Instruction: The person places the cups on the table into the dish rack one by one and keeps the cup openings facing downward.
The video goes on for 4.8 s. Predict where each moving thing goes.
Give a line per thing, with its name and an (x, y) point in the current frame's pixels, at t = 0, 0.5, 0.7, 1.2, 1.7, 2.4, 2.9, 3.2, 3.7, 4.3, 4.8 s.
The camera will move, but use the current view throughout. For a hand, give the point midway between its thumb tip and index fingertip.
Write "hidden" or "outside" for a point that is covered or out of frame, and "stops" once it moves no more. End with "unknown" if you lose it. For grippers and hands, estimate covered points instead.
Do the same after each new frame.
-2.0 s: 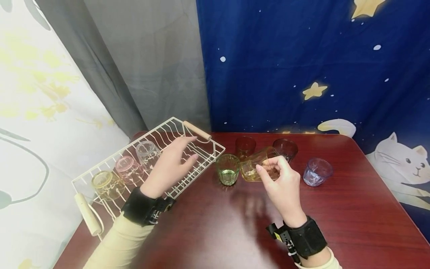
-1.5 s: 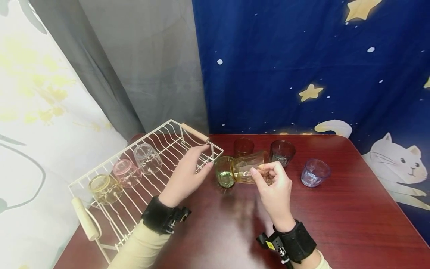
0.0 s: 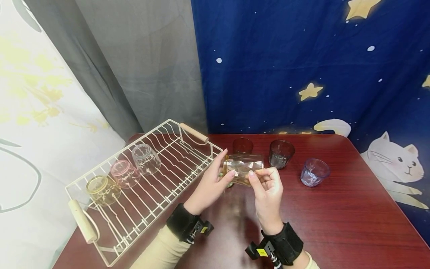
tall amber glass: (243, 169) (241, 167) (241, 167) (237, 164) (232, 156) (222, 150) (208, 142) (196, 135) (183, 131) (172, 134) (170, 137)
green glass: (228, 182) (228, 182) (228, 182) (228, 182) (228, 182) (228, 182) (228, 182) (228, 182) (228, 182) (233, 174) (232, 174)
left hand: (235, 160) (234, 158) (234, 157) (231, 153) (229, 146) (220, 139) (208, 130) (198, 124) (184, 121) (172, 125) (171, 128)
right hand: (257, 173) (256, 172) (255, 172) (252, 171) (246, 168) (230, 169) (221, 172) (218, 175) (218, 176) (222, 178) (222, 178)

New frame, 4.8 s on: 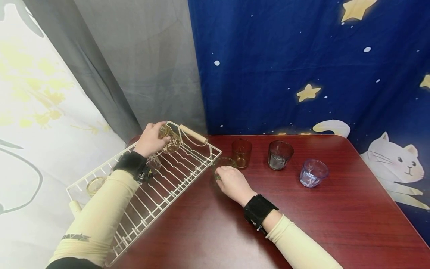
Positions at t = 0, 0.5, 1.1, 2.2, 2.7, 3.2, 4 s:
green glass: (224, 170) (224, 170) (223, 170) (229, 169) (240, 157) (239, 154) (233, 152)
left hand: (170, 130) (170, 135) (172, 135) (169, 133) (184, 132) (207, 138) (219, 152)
right hand: (221, 179) (221, 179) (220, 179) (226, 175) (236, 161) (238, 159) (241, 157)

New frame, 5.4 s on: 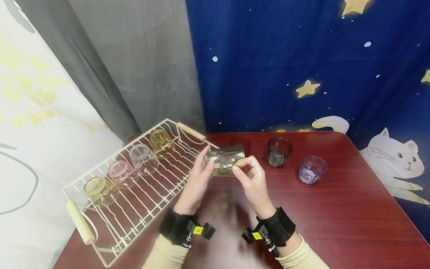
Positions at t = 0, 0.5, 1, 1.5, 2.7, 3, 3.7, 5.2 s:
green glass: (225, 161) (221, 161) (213, 160) (183, 166) (135, 186) (129, 195) (119, 208) (122, 216)
blue glass: (312, 170) (312, 170) (312, 170) (312, 170) (312, 170) (312, 170) (305, 171) (303, 172)
left hand: (215, 152) (211, 153) (202, 151) (176, 157) (133, 178) (129, 186) (122, 199) (126, 206)
right hand: (239, 168) (234, 170) (239, 169) (270, 154) (301, 154) (303, 155) (307, 162) (304, 165)

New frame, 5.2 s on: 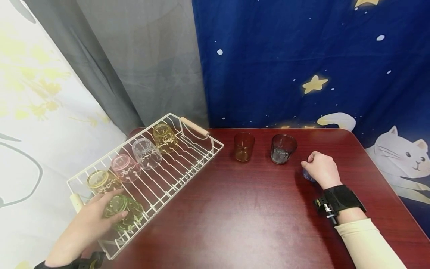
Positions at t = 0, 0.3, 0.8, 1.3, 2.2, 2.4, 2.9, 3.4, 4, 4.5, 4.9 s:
green glass: (124, 212) (125, 212) (123, 213) (122, 215) (126, 222) stops
blue glass: (310, 172) (310, 172) (310, 172) (309, 167) (300, 160) (292, 161) (272, 161) (257, 163) (242, 169) (237, 168) (233, 168)
left hand: (128, 201) (128, 201) (127, 198) (125, 192) (163, 175) (173, 170) (199, 154) (222, 158) (231, 159) stops
right hand: (309, 164) (309, 165) (309, 166) (312, 162) (298, 156) (292, 156) (273, 157) (262, 162) (250, 168) (246, 169) (243, 170)

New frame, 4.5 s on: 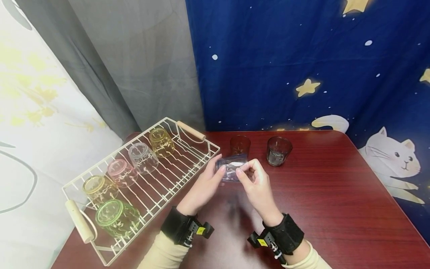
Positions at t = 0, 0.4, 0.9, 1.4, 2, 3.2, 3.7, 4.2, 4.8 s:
blue glass: (232, 168) (228, 168) (229, 165) (226, 161) (206, 157) (160, 171) (149, 181) (147, 192) (150, 195)
left hand: (227, 161) (224, 161) (224, 157) (220, 154) (203, 148) (158, 161) (148, 173) (147, 184) (152, 188)
right hand: (242, 171) (239, 172) (241, 171) (240, 172) (255, 157) (283, 144) (284, 145) (280, 146) (276, 154)

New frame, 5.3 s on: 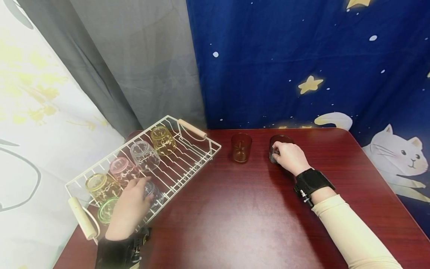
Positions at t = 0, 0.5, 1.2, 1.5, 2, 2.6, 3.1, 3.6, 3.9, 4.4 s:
dark gray glass: (278, 149) (279, 149) (281, 149) (281, 147) (268, 148) (249, 152) (238, 156) (235, 158) stops
left hand: (155, 186) (158, 184) (160, 174) (172, 169) (197, 160) (218, 159) (229, 156) (230, 154) (230, 153) (228, 151)
right hand: (277, 152) (278, 153) (283, 149) (283, 147) (271, 147) (258, 150) (250, 157) (248, 162) stops

